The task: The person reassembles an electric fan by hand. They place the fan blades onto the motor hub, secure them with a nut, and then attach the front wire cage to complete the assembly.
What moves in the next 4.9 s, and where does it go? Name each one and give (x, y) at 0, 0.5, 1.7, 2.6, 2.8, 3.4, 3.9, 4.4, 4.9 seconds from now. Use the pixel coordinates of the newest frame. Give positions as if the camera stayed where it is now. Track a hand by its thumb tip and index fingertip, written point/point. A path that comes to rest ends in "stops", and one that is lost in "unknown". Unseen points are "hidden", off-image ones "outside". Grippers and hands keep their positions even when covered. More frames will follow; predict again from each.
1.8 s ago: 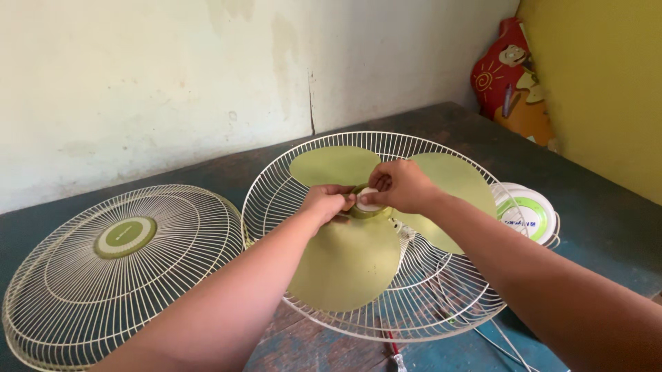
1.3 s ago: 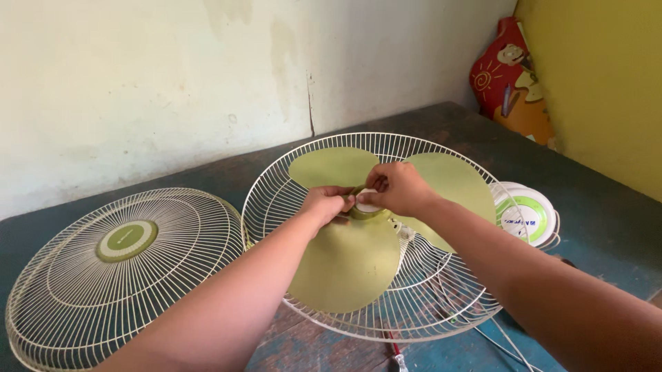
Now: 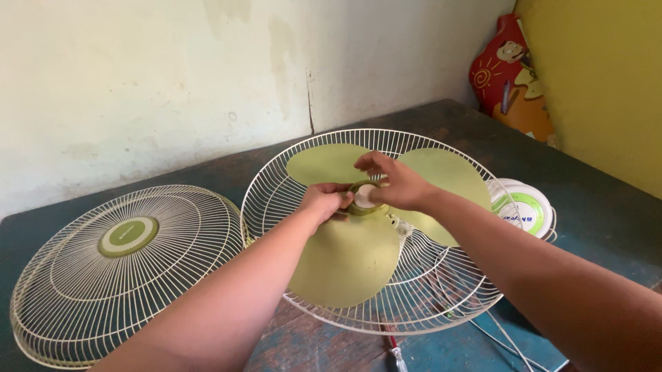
white blade nut: (365, 195) (365, 199) (369, 196) (363, 211) stops
green fan blades: (367, 210) (367, 213) (371, 209) (365, 229) stops
left hand: (351, 194)/(354, 188) (355, 190)/(356, 189) (355, 193)/(356, 190) (338, 250)/(337, 236) (318, 259)/(320, 249) (219, 323)/(226, 308) (192, 371)/(200, 354) outside/(177, 356) (98, 339)/(96, 313)
right hand: (364, 194)/(361, 168) (366, 191)/(382, 185) (372, 184)/(377, 180) (396, 235)/(403, 214) (398, 244)/(406, 223) (368, 292)/(374, 265) (382, 344)/(386, 309) (319, 349)/(322, 317) (216, 320)/(225, 293)

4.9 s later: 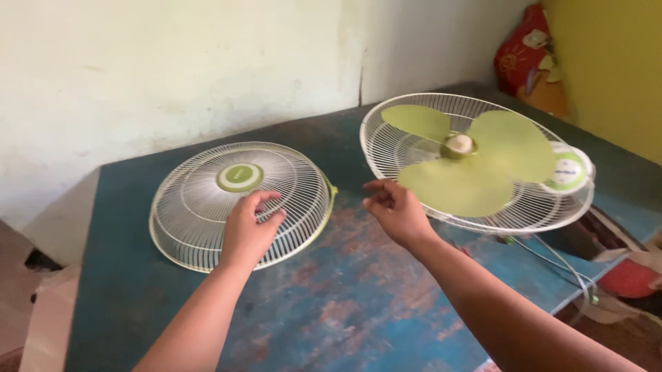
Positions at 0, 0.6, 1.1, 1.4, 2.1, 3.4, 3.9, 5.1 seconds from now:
front wire cage with green badge: (240, 194) (247, 196) (251, 199) (252, 200) (247, 192) (283, 112) (387, 116) (475, 159)
left hand: (283, 212)/(277, 195) (229, 212)/(201, 199) (210, 215)/(163, 224) (200, 211)/(166, 227) (180, 203)/(153, 221) (158, 143)/(159, 159) (259, 125)/(255, 140) (389, 153)/(382, 152)
right hand: (367, 205)/(366, 190) (326, 205)/(340, 195) (323, 201)/(337, 206) (321, 199)/(336, 204) (315, 187)/(339, 185) (390, 117)/(429, 110) (514, 133)/(544, 131) (584, 169)/(602, 180)

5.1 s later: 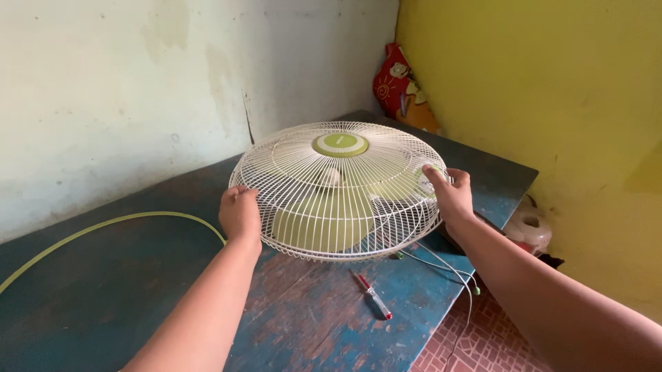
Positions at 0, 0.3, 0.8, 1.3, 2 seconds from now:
left hand: (253, 191)/(248, 191) (257, 195)/(247, 189) (257, 195)/(246, 189) (259, 189)/(245, 190) (274, 188)/(241, 195)
right hand: (426, 168)/(448, 172) (421, 166)/(442, 170) (419, 166)/(439, 168) stops

